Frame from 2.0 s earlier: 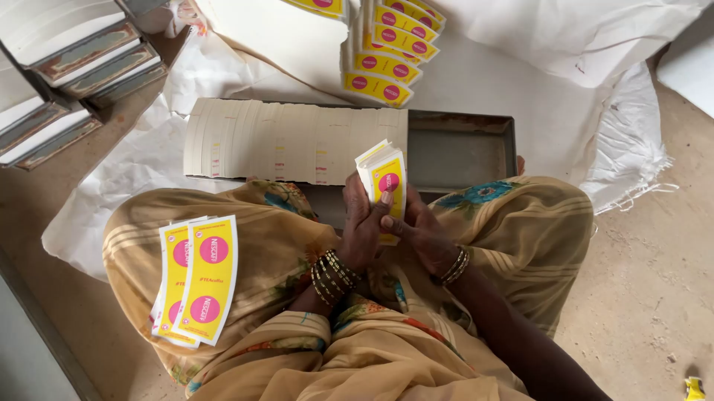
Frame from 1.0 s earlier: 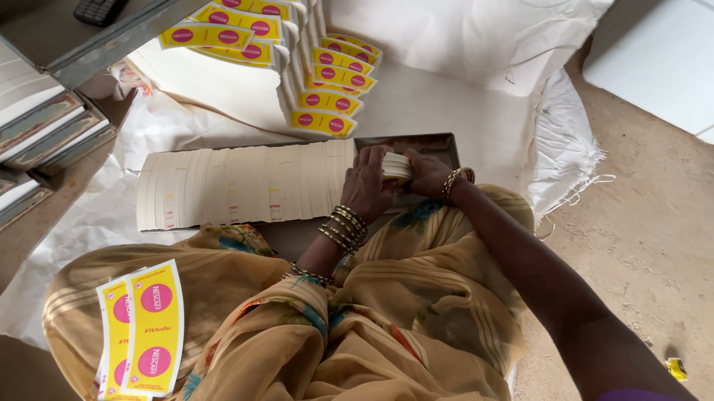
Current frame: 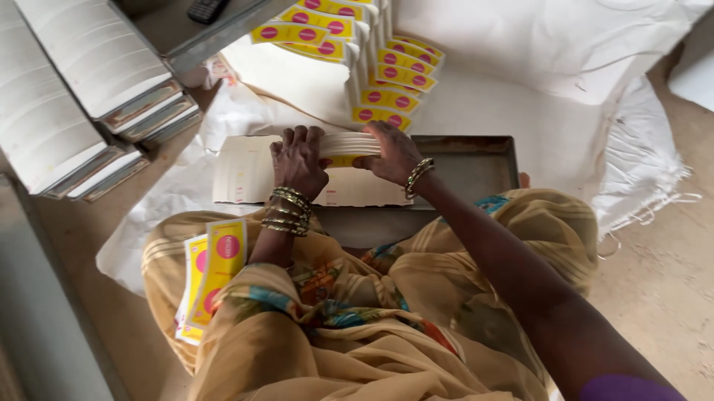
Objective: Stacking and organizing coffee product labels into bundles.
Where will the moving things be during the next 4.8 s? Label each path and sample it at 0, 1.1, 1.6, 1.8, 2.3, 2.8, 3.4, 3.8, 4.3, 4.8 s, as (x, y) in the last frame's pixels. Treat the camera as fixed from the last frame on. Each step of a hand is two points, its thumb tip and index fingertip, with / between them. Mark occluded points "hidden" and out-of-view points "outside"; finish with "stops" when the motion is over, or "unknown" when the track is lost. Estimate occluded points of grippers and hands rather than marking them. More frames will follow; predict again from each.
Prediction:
thick bundle of yellow Nescafe labels: (344, 148) (330, 161) (320, 159) (324, 160) (332, 158) (346, 157) (334, 152) (326, 155) stops
left hand: (325, 160)/(320, 135) (331, 188)/(311, 140) (279, 156)/(257, 145) (255, 152)/(262, 144) (266, 148)/(275, 145) (320, 176)/(313, 149) (308, 172)/(308, 141) (304, 174)/(299, 143) (296, 174)/(293, 147) (306, 173)/(298, 142)
right hand: (354, 165)/(364, 133) (327, 191)/(340, 129) (347, 177)/(341, 129) (352, 177)/(341, 131) (357, 171)/(344, 130) (382, 135)/(378, 115) (355, 167)/(348, 130) (344, 165)/(336, 124) (340, 162)/(332, 122) (342, 182)/(335, 125)

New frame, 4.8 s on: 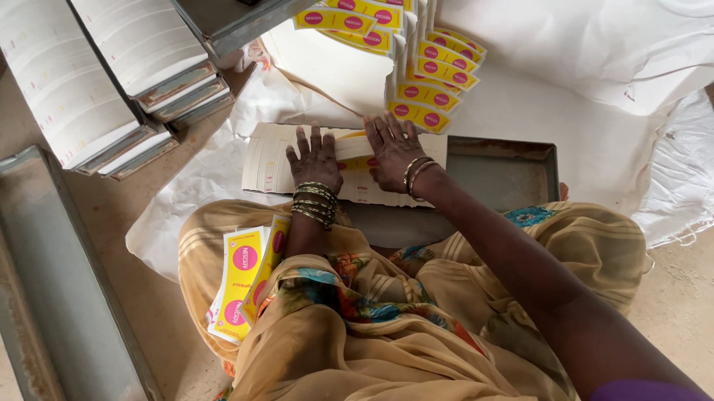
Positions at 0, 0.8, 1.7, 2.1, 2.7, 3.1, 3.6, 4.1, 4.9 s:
thick bundle of yellow Nescafe labels: (353, 151) (462, 152) (595, 275) (582, 269) (609, 269) (582, 190) (453, 169) (450, 171) hidden
left hand: (334, 166)/(328, 133) (430, 175)/(420, 137) (563, 276)/(563, 244) (539, 273)/(565, 246) (589, 283)/(628, 232) (526, 209)/(508, 162) (478, 281)/(472, 264) (475, 284)/(472, 270) (470, 323)/(474, 307)
right hand: (372, 176)/(370, 118) (484, 173)/(494, 136) (619, 303)/(645, 272) (592, 293)/(615, 251) (591, 293)/(627, 245) (578, 212)/(602, 184) (443, 177)/(471, 169) (437, 181)/(469, 165) (436, 158)/(454, 135)

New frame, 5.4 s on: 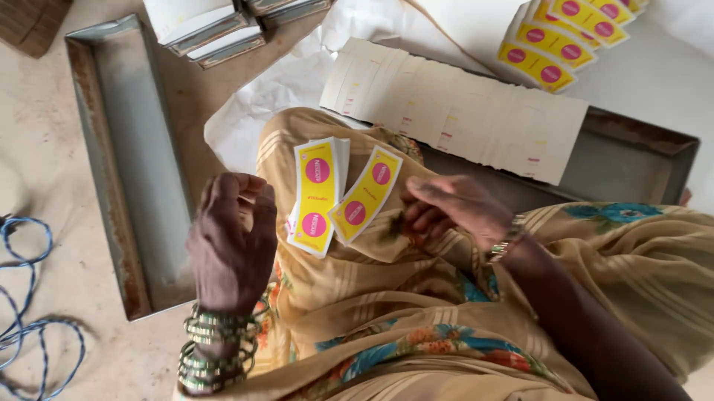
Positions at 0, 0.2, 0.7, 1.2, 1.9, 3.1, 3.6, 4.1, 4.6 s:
small stack of yellow Nescafe labels: (317, 196) (321, 193) (325, 207) (348, 194) (346, 185) (318, 181) (329, 178) (316, 186) (330, 180)
loose yellow Nescafe label: (368, 195) (371, 192) (337, 207) hidden hidden hidden hidden hidden hidden
left hand: (261, 191)/(256, 189) (314, 200)/(293, 196) (333, 212)/(327, 195) (349, 222)/(311, 149) (358, 219)/(328, 148) (303, 204)/(269, 180) (309, 208)/(294, 164) (303, 199)/(291, 172) (305, 205)/(289, 174)
right hand: (416, 186)/(411, 201) (402, 180)/(395, 186) (349, 195)/(355, 182) (398, 184)/(389, 167) (373, 180)/(371, 152) (347, 188)/(354, 129) (353, 195)/(343, 132) (337, 188)/(328, 168) (364, 183)/(355, 147)

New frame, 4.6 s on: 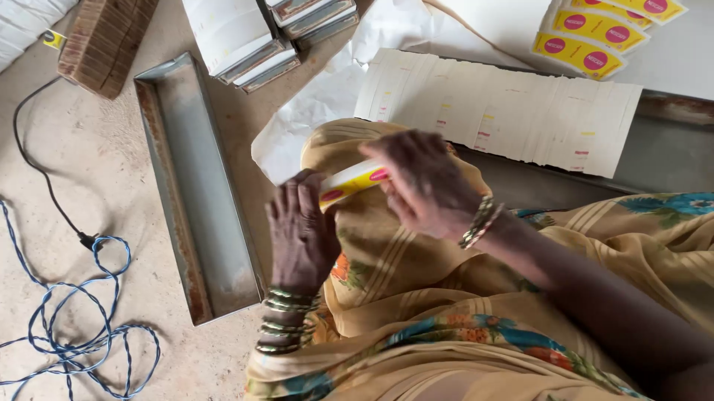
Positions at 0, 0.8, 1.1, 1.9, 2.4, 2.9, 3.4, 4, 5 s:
small stack of yellow Nescafe labels: (353, 182) (356, 184) (361, 180) (344, 192) (368, 174) outside (679, 108) (676, 105) hidden
left hand: (333, 207)/(315, 179) (339, 199)/(338, 174) (328, 200)/(320, 190) (328, 206)/(319, 196) (361, 191)/(341, 169) (448, 116)/(456, 102) (531, 118)/(522, 118) (539, 122)/(529, 122) outside
right hand: (387, 181)/(372, 147) (371, 190)/(369, 169) (387, 175)/(389, 140) (381, 195)/(361, 160) (390, 181)/(388, 157) outside (683, 102)/(693, 106) (666, 100)/(686, 101) outside

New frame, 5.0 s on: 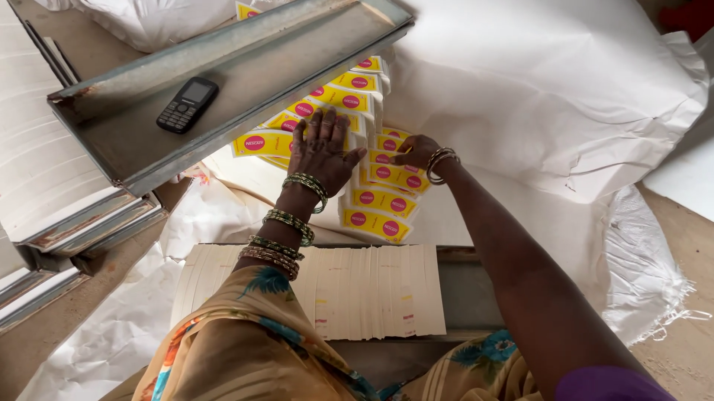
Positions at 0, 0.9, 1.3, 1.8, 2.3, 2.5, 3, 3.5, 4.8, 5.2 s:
bunch of yellow Nescafe labels: (393, 140) (395, 142) (392, 145) (399, 142) (485, 129) (503, 157) (410, 283) (389, 343) (394, 365) (381, 337)
left hand: (362, 151)/(342, 117) (366, 158)/(343, 122) (372, 157)/(348, 119) (368, 158)/(347, 118) (363, 148)/(344, 110) (363, 143)/(345, 105) (390, 289)/(393, 296) (377, 314)/(378, 304) (379, 342)/(376, 308) (358, 308)/(362, 292)
right hand: (393, 162)/(404, 154) (397, 129)/(408, 151) (390, 137)/(400, 146) (399, 126)/(410, 144) (520, 102)/(507, 125) (500, 158)/(517, 141) (429, 228)/(430, 253) (398, 312)/(394, 298) (401, 370)/(422, 336) (406, 319)/(413, 287)

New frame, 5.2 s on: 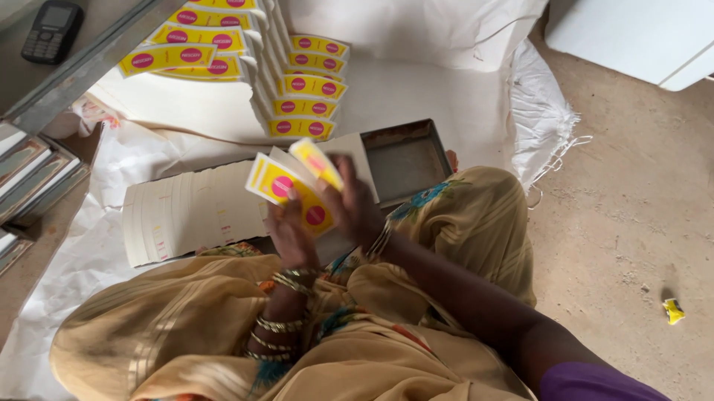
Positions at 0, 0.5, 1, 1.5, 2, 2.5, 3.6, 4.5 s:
bunch of yellow Nescafe labels: (297, 187) (302, 194) (303, 179) (132, 318) (91, 361) (102, 352) (132, 331) (104, 355)
left hand: (290, 190)/(294, 180) (267, 197)/(288, 177) (309, 197)/(297, 182) (133, 340)/(44, 307) outside/(6, 395) (108, 389)/(18, 334) (114, 366)/(60, 347) (103, 390)/(37, 377)
right hand: (325, 179)/(327, 153) (301, 191)/(314, 152) (321, 187)/(302, 176) (174, 317)/(146, 291) (143, 338)/(111, 315) (159, 336)/(94, 322) (198, 267)/(172, 247) (135, 357)/(113, 305)

